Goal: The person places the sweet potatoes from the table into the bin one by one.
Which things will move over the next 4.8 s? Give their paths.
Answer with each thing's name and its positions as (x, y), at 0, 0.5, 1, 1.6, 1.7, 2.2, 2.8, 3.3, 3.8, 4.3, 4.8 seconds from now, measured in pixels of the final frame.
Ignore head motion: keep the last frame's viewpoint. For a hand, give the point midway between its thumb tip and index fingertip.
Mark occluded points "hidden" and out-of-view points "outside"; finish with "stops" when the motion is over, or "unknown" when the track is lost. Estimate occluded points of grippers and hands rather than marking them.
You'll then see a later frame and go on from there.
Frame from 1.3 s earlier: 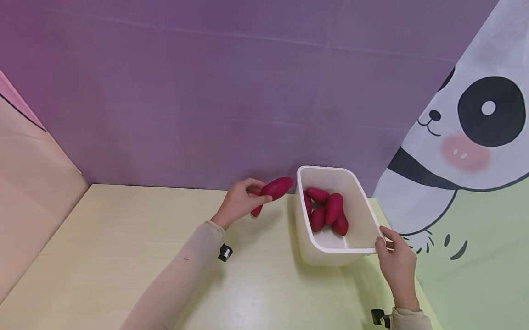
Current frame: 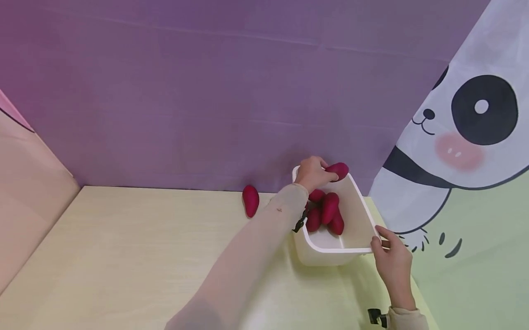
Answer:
magenta sweet potato: (336, 171) (337, 180) (325, 193) (316, 197) stops
magenta sweet potato: (250, 200) (250, 200) (250, 200) (250, 200) (250, 200) (250, 200) (250, 200) (248, 200) (248, 201) (246, 200) (253, 186)
left hand: (323, 172) (326, 183) (322, 180) (283, 185) (274, 189) (247, 202) (241, 202) (243, 204) (243, 206) (240, 204) (248, 190)

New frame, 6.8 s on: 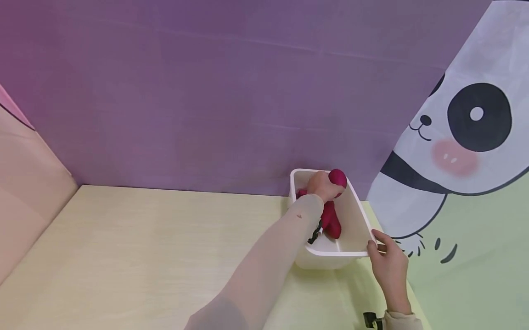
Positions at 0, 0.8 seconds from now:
magenta sweet potato: (337, 181) (336, 197)

